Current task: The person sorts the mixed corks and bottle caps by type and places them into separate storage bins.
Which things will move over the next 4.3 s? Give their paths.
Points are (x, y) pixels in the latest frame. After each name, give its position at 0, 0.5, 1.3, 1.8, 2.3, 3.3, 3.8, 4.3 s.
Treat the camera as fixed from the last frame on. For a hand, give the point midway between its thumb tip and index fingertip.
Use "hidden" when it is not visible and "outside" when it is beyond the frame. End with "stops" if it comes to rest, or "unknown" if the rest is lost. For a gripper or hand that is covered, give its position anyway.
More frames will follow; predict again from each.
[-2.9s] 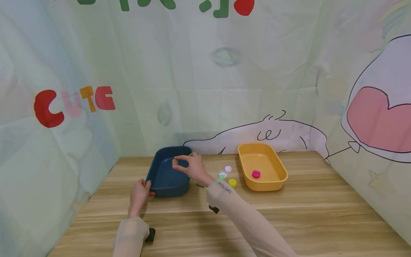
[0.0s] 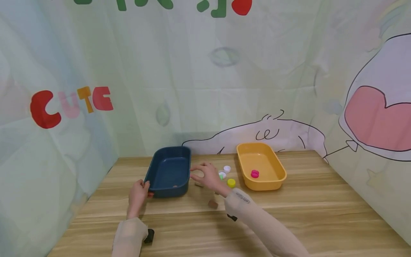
right hand: (183, 172) (192, 173) (202, 175) (208, 174) (213, 173) (220, 175) (221, 178) (221, 179)

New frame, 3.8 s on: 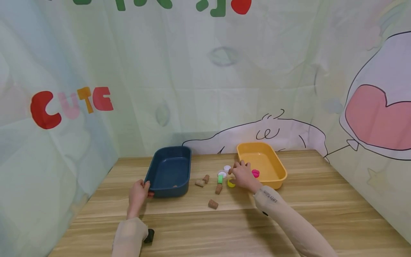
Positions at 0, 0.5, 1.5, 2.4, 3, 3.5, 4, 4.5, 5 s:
yellow bottle cap: (231, 183) (231, 183) (231, 182) (230, 182) (230, 181) (229, 179) (230, 176) (230, 173) (232, 171)

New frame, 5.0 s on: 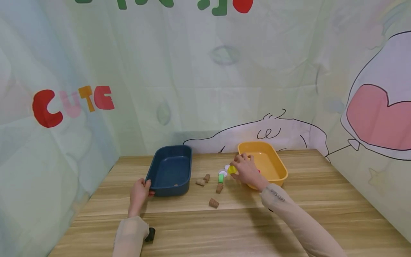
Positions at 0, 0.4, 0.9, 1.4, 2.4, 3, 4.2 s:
yellow bottle cap: (232, 170) (234, 168) (236, 166) (240, 164) (247, 164) (255, 163) (269, 166)
right hand: (223, 170) (224, 168) (227, 165) (230, 163) (238, 164) (245, 163) (258, 165)

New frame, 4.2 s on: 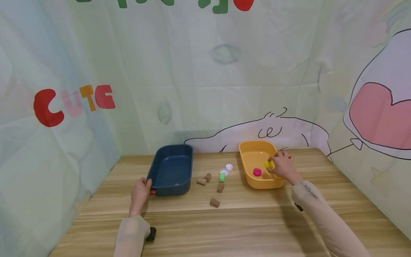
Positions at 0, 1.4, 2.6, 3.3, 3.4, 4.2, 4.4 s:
yellow bottle cap: (270, 165) (275, 177) stops
right hand: (259, 165) (260, 166) (254, 167) (248, 168) (246, 168) (238, 172) (235, 174)

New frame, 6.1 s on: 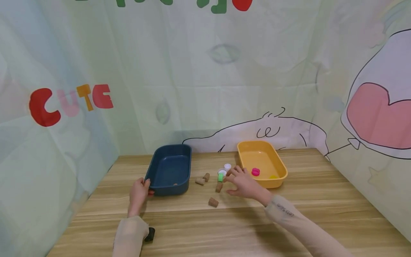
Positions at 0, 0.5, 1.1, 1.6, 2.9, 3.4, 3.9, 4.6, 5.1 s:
brown cork: (213, 202) (213, 202) (213, 202) (213, 202) (211, 202) (211, 202) (211, 203) (210, 200) (208, 195)
right hand: (217, 186) (214, 190) (208, 194) (206, 197) (204, 202) (203, 202) (203, 203) (201, 200) (200, 195)

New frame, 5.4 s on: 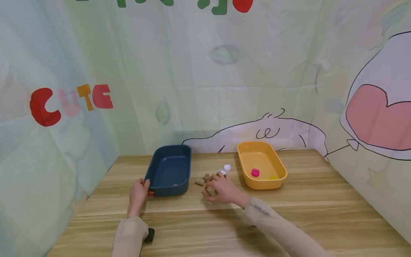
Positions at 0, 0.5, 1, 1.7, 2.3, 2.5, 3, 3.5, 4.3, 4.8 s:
brown cork: (206, 193) (203, 190) (201, 187) (195, 182) (189, 175) (187, 174) (183, 171) (181, 167) (177, 161) (176, 159)
right hand: (199, 193) (197, 190) (194, 187) (188, 182) (181, 175) (180, 174) (176, 171) (173, 168) (170, 162) (168, 160)

